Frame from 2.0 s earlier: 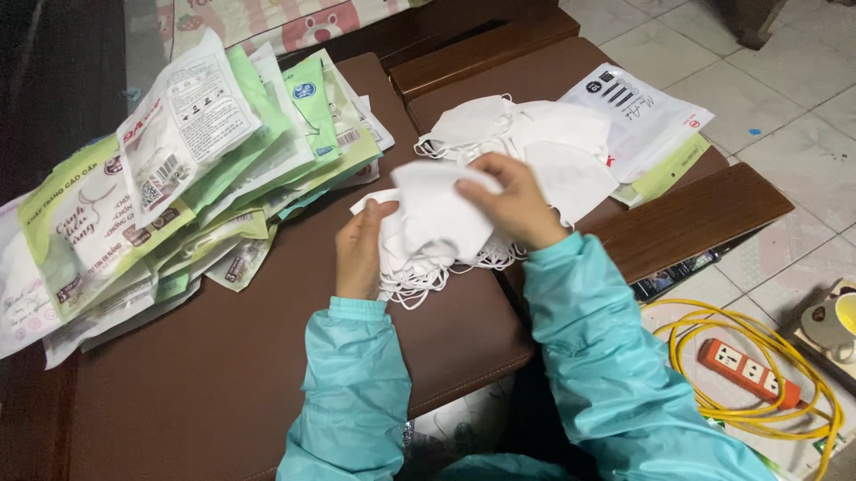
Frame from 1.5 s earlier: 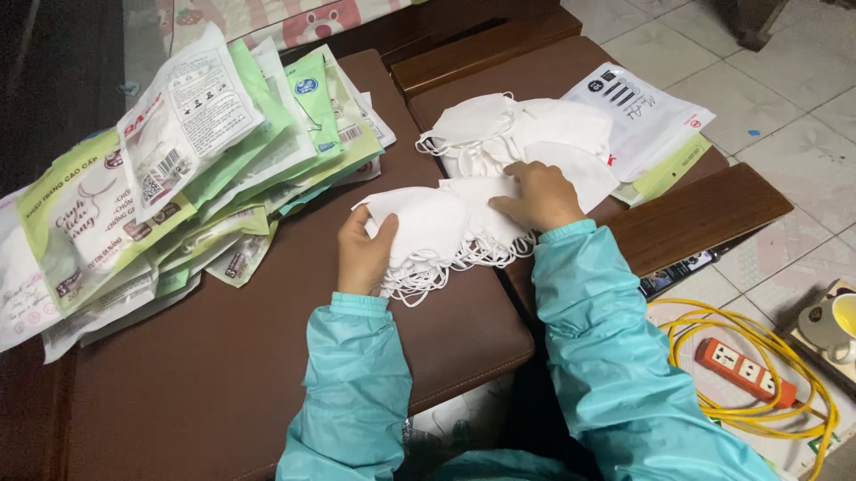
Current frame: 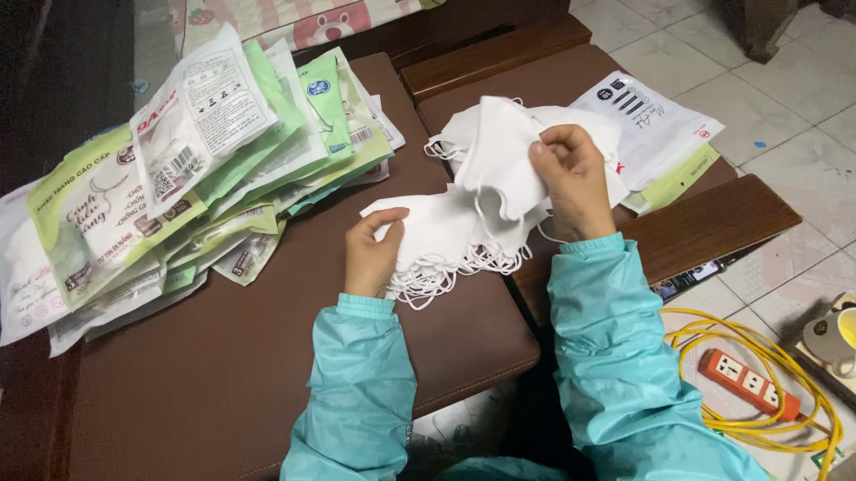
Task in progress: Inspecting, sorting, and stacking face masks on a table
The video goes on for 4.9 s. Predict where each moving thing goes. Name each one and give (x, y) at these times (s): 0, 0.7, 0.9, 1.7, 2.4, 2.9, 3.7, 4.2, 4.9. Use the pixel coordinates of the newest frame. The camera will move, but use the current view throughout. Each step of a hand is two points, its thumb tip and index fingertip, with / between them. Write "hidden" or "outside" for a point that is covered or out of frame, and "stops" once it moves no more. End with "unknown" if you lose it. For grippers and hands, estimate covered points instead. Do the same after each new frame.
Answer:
white face mask: (502, 155) (426, 226) (426, 226) hidden hidden hidden hidden hidden hidden
white face mask: hidden (491, 214) (491, 214) (449, 197) (435, 225) (427, 225) stops
white face mask: hidden hidden hidden hidden hidden hidden (491, 216) (498, 158) (467, 166)
left hand: (402, 224)/(406, 211) (400, 216)/(395, 206) (397, 220)/(364, 181) (369, 196)/(399, 209) (383, 201)/(402, 211) (366, 194)/(399, 211) (392, 208)/(389, 209) (386, 215)/(391, 200) (381, 212)/(385, 210)
right hand: (539, 145)/(546, 137) (505, 198)/(516, 180) (502, 214)/(521, 180) (484, 166)/(489, 159) (468, 199)/(473, 159) (451, 194)/(455, 173) (496, 218)/(513, 177) (543, 138)/(547, 128) (512, 151)/(514, 143)

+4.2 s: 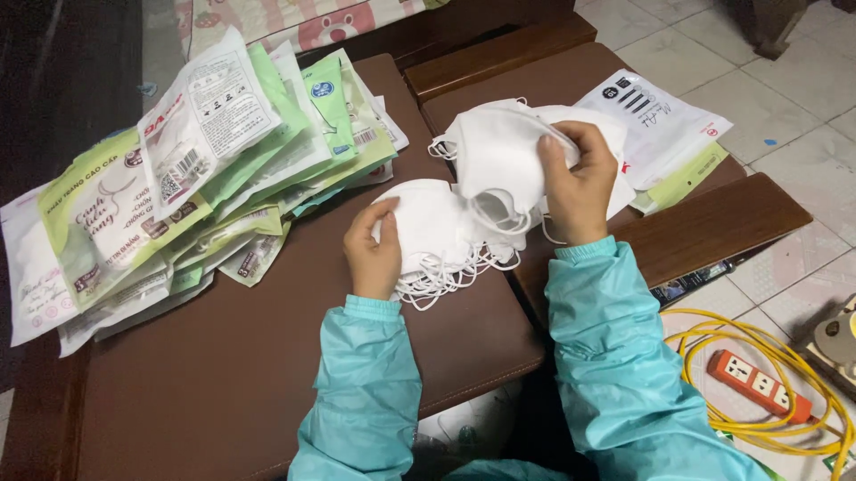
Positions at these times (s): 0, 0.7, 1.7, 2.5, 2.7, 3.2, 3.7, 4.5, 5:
white face mask: (502, 158) (470, 166) (423, 226) (423, 226) (423, 226) (423, 226) (423, 226) (423, 226) hidden
bunch of white face masks: hidden hidden (501, 221) (498, 216) (497, 199) (499, 155) (509, 177) (483, 186) (444, 209)
left hand: (390, 216)/(394, 201) (385, 212)/(389, 210) (402, 209)/(401, 206) (403, 209)/(404, 208) (402, 206)/(401, 207) (381, 211)/(365, 188) (394, 220)/(410, 208) (384, 213)/(371, 181) (402, 214)/(404, 205)
right hand: (547, 137)/(552, 127) (516, 151)/(518, 142) (493, 216)/(512, 178) (498, 214)/(514, 189) (508, 186)/(521, 169) (536, 140)/(548, 131) (502, 161)/(503, 140) (510, 163)/(519, 146) (465, 187)/(471, 173)

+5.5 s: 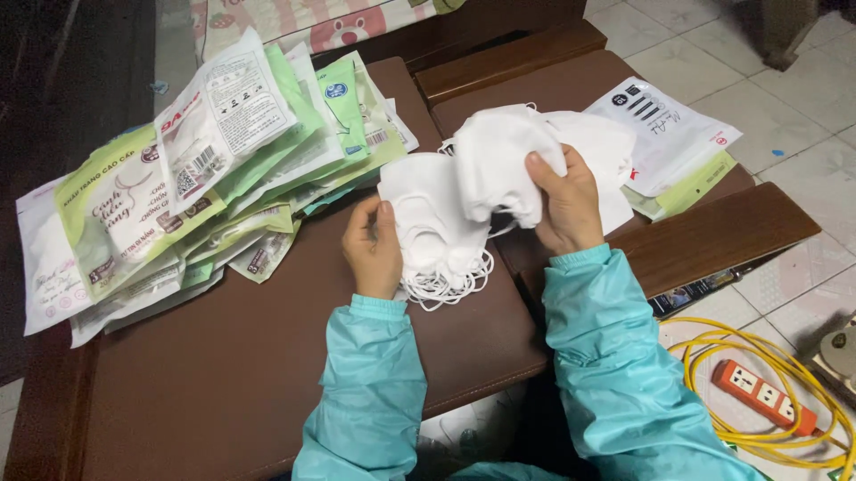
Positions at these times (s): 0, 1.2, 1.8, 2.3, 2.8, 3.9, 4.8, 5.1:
bunch of white face masks: (502, 167) (442, 206) (438, 216) hidden hidden hidden hidden hidden
white face mask: (609, 200) (609, 200) (572, 199) (450, 220) (441, 215) hidden hidden hidden
white face mask: hidden (585, 144) (585, 144) (585, 144) (573, 148) (443, 210) (430, 205) (429, 210)
white face mask: hidden hidden (493, 129) (493, 129) (493, 129) (493, 129) (509, 93) (491, 134)
left hand: (384, 204)/(386, 201) (390, 207)/(396, 191) (412, 219)/(416, 205) (403, 205)/(421, 212) (413, 211)/(415, 211) (412, 208)/(410, 210) (405, 205)/(406, 206) (404, 204)/(406, 208)
right hand: (531, 153)/(541, 148) (466, 181)/(470, 175) (595, 200)/(617, 177) (485, 193)/(488, 176) (584, 147)/(630, 109) (506, 158)/(506, 148) (536, 116)/(556, 89) (543, 128)/(543, 118)

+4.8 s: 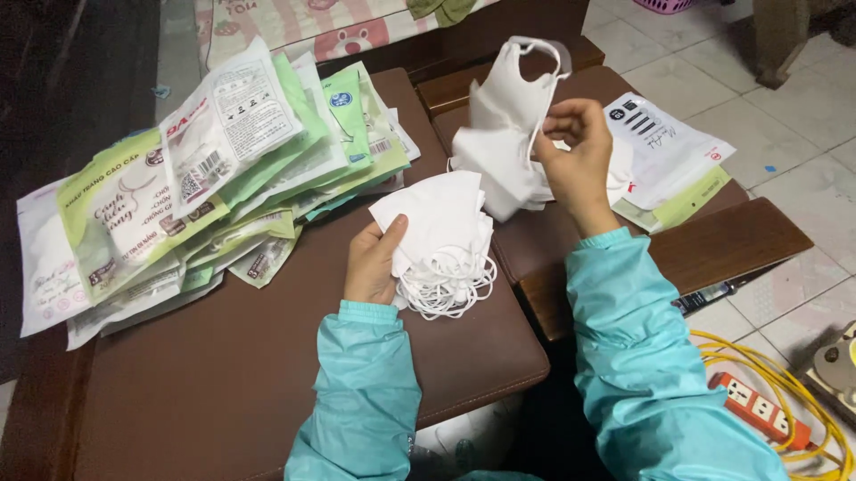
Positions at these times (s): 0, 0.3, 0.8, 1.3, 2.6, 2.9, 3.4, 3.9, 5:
stack of white face masks: (441, 249) (441, 249) (441, 249) (441, 249) (441, 249) (441, 249) (441, 249) (440, 246) (525, 182)
white face mask: (511, 107) (494, 147) (430, 228) (448, 243) (455, 226) (438, 229) (428, 222) (327, 215) (368, 224)
left hand: (407, 215)/(407, 216) (407, 214)/(407, 218) (394, 209)/(405, 211) (409, 221)/(404, 216) (405, 215)/(403, 208) (401, 215)/(406, 203) (387, 213)/(383, 196) (299, 213)/(312, 202) (323, 205)/(332, 194)
right hand: (538, 130)/(558, 104) (545, 142)/(545, 132) (468, 203)/(465, 194) (500, 202)/(500, 167) (491, 152)/(492, 168) (457, 195)/(464, 179) (484, 160)/(481, 154) (411, 327)/(381, 250) (499, 241)/(488, 189)

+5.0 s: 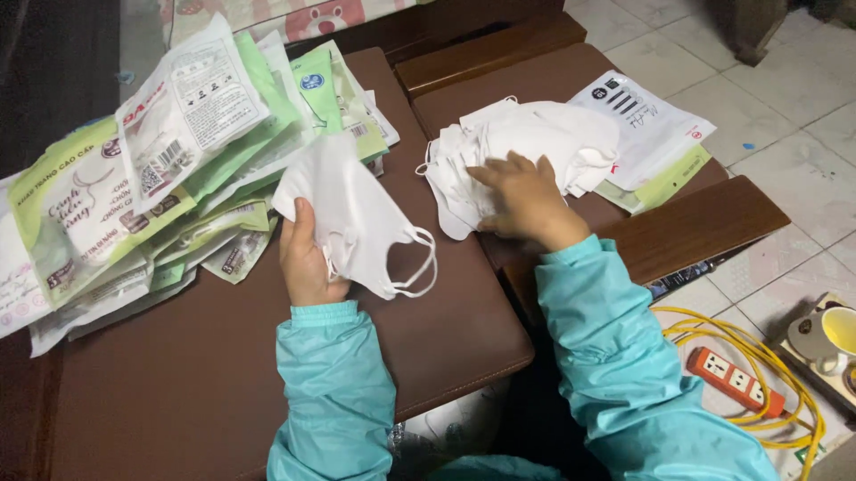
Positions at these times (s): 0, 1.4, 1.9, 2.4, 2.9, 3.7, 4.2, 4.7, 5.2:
stack of white face masks: (508, 167) (529, 184) stops
white face mask: (348, 214) (415, 231) (416, 235) (413, 236) (418, 272) hidden hidden hidden hidden
white face mask: hidden (528, 152) (528, 152) (519, 165) (436, 213) (366, 198) hidden hidden hidden
white face mask: hidden hidden hidden hidden hidden (464, 187) (395, 201) (408, 219) (401, 224)
white face mask: hidden hidden hidden hidden hidden hidden (526, 157) (526, 157) (462, 177)
left hand: (298, 196)/(308, 184) (378, 216)/(386, 200) (381, 216)/(388, 201) (381, 214)/(388, 200) (337, 203)/(390, 203) (344, 200)/(329, 191) (372, 197)/(364, 187) (385, 215)/(386, 202) (360, 195)/(382, 200)
right hand: (484, 228)/(472, 174) (558, 143)/(567, 121) (564, 157)/(571, 128) (563, 145)/(549, 135) (468, 167)/(468, 148) (495, 189)/(494, 180) (421, 208)/(424, 207) (544, 156)/(572, 131) (509, 145)/(514, 134)

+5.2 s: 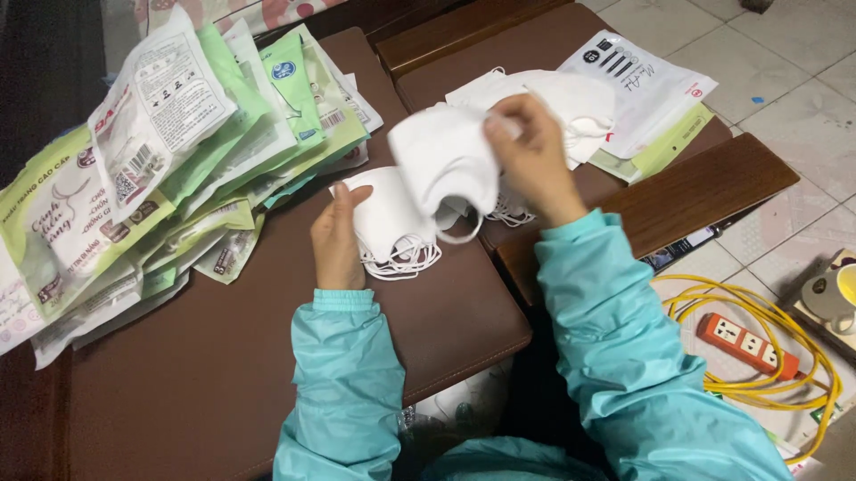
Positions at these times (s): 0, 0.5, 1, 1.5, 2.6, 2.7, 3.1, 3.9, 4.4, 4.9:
white face mask: (445, 158) (403, 215) (401, 215) (395, 212) hidden hidden hidden hidden hidden hidden
white face mask: hidden (502, 131) (502, 131) (502, 126) (405, 216) (405, 216) (400, 216) hidden hidden hidden
white face mask: hidden hidden hidden hidden (503, 135) (504, 134) (452, 140) (397, 216) (400, 219) hidden
white face mask: hidden hidden hidden hidden hidden hidden hidden (496, 156) (490, 157) (412, 228)
left hand: (339, 185)/(365, 188) (376, 199)/(375, 196) (372, 202)/(370, 196) (357, 197)/(359, 186) (380, 219)/(395, 211) (375, 216)/(387, 201) (388, 227)/(380, 189) (377, 209)/(374, 191) (376, 210)/(377, 197) (390, 203)/(387, 200)
right hand: (491, 119)/(496, 107) (519, 123)/(541, 93) (528, 138)/(542, 118) (523, 118)/(535, 107) (518, 131)/(551, 97) (526, 127)/(544, 106) (475, 135)/(491, 112) (513, 163)/(534, 128) (512, 130)/(509, 123) (417, 193)/(413, 183)

